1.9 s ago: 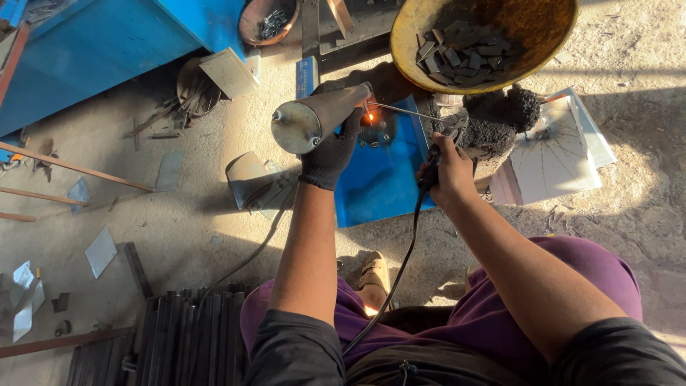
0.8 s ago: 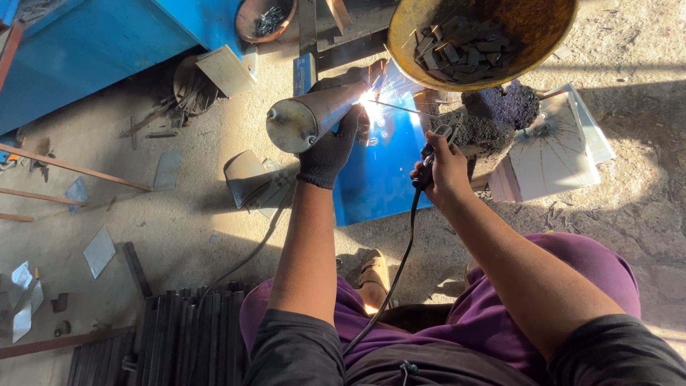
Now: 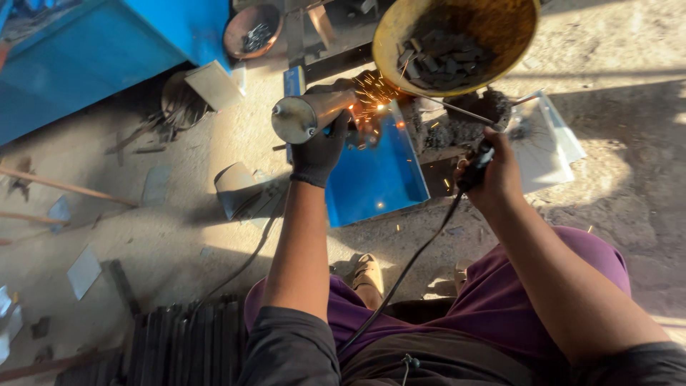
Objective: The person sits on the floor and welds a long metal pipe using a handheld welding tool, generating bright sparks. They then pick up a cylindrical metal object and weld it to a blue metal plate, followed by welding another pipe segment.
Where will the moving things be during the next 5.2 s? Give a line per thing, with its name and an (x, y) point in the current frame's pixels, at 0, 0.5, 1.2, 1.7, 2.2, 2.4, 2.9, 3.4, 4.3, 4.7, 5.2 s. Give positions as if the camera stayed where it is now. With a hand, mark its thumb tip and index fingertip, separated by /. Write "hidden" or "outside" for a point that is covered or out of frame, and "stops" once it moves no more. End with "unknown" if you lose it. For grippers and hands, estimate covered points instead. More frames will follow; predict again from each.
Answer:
electrode holder with welding rod: (479, 161) (656, 310) (601, 362) (624, 352) hidden hidden hidden hidden hidden hidden hidden
steel pipe with capped end: (313, 112) (284, 90) outside outside stops
blue metal plate: (373, 172) (376, 165) outside outside outside outside hidden hidden hidden hidden hidden
grey metal plate with scorched bracket: (539, 148) (539, 148) (539, 148) (539, 148) (539, 148) (539, 148) (539, 148) (539, 148) (539, 148) (502, 101) (509, 104)
left hand: (348, 114)/(334, 102) (333, 103)/(325, 88) outside (464, 171)/(460, 163) (373, 174)/(364, 171) (368, 175)/(356, 180) (373, 182)/(356, 188) (374, 186)/(358, 194) (373, 187)/(360, 188) (372, 187)/(360, 184) (369, 188)/(358, 182)
right hand: (490, 130)/(483, 146) outside/(637, 302) (620, 354)/(610, 370) (643, 351)/(638, 366) (599, 171)/(598, 174) (519, 172)/(518, 177) (495, 213)/(500, 232) (494, 215)/(494, 232) (494, 226)/(494, 245) (516, 211)/(543, 210) (519, 207)/(550, 199)

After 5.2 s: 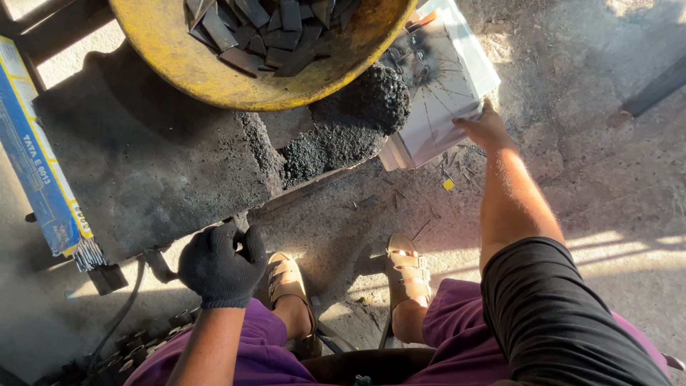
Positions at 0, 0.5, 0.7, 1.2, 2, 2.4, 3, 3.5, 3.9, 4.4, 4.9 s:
grey metal plate with scorched bracket: (439, 91) (432, 94) (431, 95) (422, 105) (431, 102) (579, 128) (623, 277) (202, 196) (127, 158) (104, 95) (155, 74)
left hand: (255, 224)/(235, 227) (253, 225)/(234, 230) (256, 226)/(236, 231) (253, 221)/(238, 235) (265, 218)/(245, 231) (259, 224)/(246, 223) (366, 298)/(382, 237) (171, 348)/(210, 318) (112, 303)/(100, 282) (120, 206)/(119, 173) (184, 167)/(178, 117)
right hand: (454, 121)/(488, 98) (448, 126)/(483, 104) (445, 126)/(483, 106) (439, 143)/(474, 137) (436, 136)/(430, 130) (617, 127)/(619, 122) (684, 346)/outside (357, 292)/(347, 258) (361, 249)/(353, 219) (341, 222)/(337, 202) (332, 226)/(327, 205)

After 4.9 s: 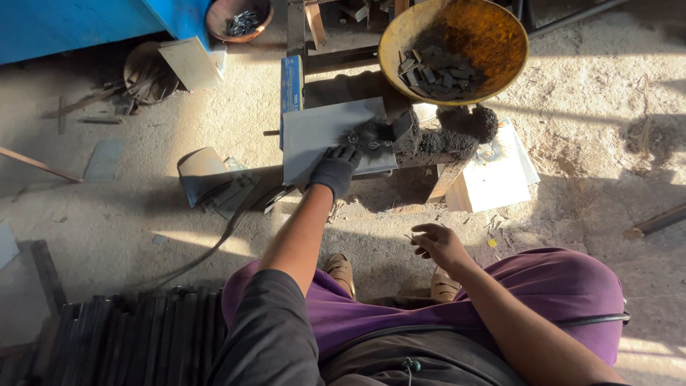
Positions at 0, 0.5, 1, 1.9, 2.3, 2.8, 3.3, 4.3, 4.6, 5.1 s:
long open-ended steel pipe: hidden hidden hidden hidden (270, 369) (251, 334) (127, 218) (188, 179) (185, 147) (110, 161)
left hand: (343, 173)/(359, 147) (332, 181)/(337, 155) (197, 268)/(195, 271) outside outside (264, 360)/(252, 352) (118, 222)/(132, 212) (253, 170)/(237, 166) (267, 160)/(246, 150) (143, 183)/(168, 151)
right hand: (417, 238)/(413, 229) (417, 237)/(413, 228) (415, 216)/(409, 212) (199, 281)/(195, 275) (183, 311)/(178, 304) (203, 287)/(200, 282) (291, 217)/(286, 213) (499, 220)/(497, 208) (578, 211)/(572, 197) (561, 174)/(547, 162)

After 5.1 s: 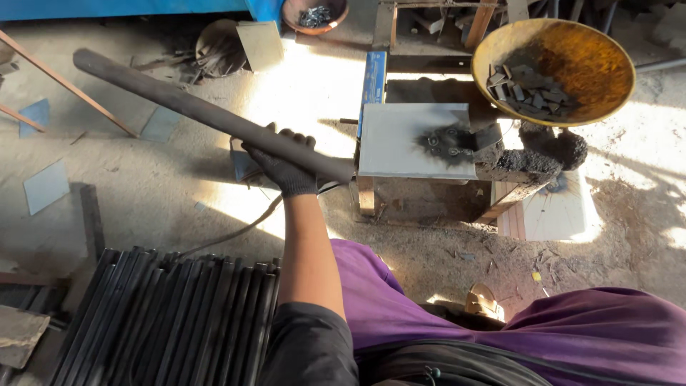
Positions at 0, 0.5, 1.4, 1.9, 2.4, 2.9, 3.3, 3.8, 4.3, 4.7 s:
electrode holder with welding rod: hidden hidden (636, 144) (527, 161) (556, 157) (493, 155) (470, 170) (515, 163) (617, 123) (616, 131)
long open-ended steel pipe: (220, 118) (258, 149) (310, 128) (359, 126) (366, 123) (369, 125) (384, 128) (377, 124) (346, 121) (315, 86)
left hand: (243, 143)/(266, 119) (288, 147)/(279, 145) (354, 137)/(325, 127) (394, 133)/(377, 119) (394, 131)/(383, 118) (387, 129)/(387, 119) (389, 130)/(396, 123) (392, 128)/(390, 117) (390, 128)/(365, 116) (397, 114)/(358, 101)
right hand: (658, 195)/(638, 184) (655, 180)/(626, 172) (685, 150)/(630, 139) (557, 178)/(514, 163) (558, 168)/(532, 154) (527, 163)/(490, 156) (510, 169)/(472, 157) (552, 168)/(514, 154) (612, 139)/(596, 123) (586, 152)/(614, 130)

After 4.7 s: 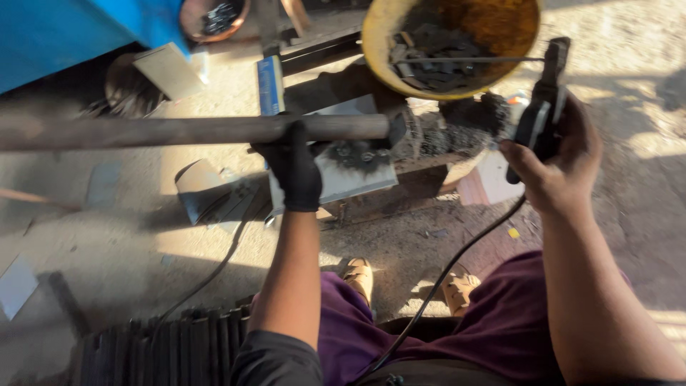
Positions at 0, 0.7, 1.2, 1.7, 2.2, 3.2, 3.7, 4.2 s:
electrode holder with welding rod: (541, 107) (538, 121) (510, 137) (492, 149) (492, 152) (489, 153) (484, 154) (479, 155)
long open-ended steel pipe: (193, 131) (217, 115) (219, 114) (240, 113) (244, 111) stops
left hand: (300, 130)/(257, 123) (321, 145)/(285, 114) (323, 123)/(275, 110) (334, 122)/(278, 110) (335, 122)/(280, 110) (336, 119)/(283, 109) stops
right hand: (509, 144)/(542, 102) (517, 143)/(533, 125) (483, 157)/(515, 127) (460, 172)/(488, 125) (460, 178)/(496, 129) (458, 178)/(489, 134) (454, 178)/(484, 138) (450, 181)/(478, 142)

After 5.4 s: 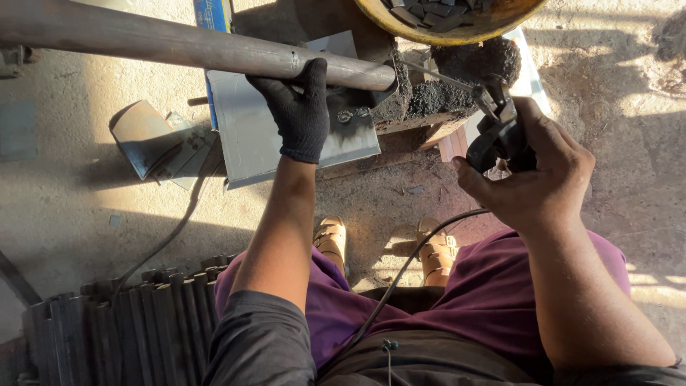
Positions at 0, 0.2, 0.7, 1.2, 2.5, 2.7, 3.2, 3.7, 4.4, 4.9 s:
left hand: (321, 64)/(252, 51) (322, 65)/(254, 52) (331, 63)/(267, 46) (330, 62)/(262, 48) (331, 61)/(263, 47) (329, 64)/(261, 51) (331, 61)/(272, 49) (331, 61)/(266, 48) (331, 61)/(272, 44) (330, 58)/(274, 48)
right hand: (460, 157)/(503, 106) (458, 157)/(502, 103) (463, 151)/(502, 111) (465, 151)/(509, 106) (464, 153)/(496, 115) (463, 151)/(497, 111) (461, 157)/(492, 123) (465, 153)/(499, 115) (467, 149)/(497, 123) (462, 159)/(496, 111)

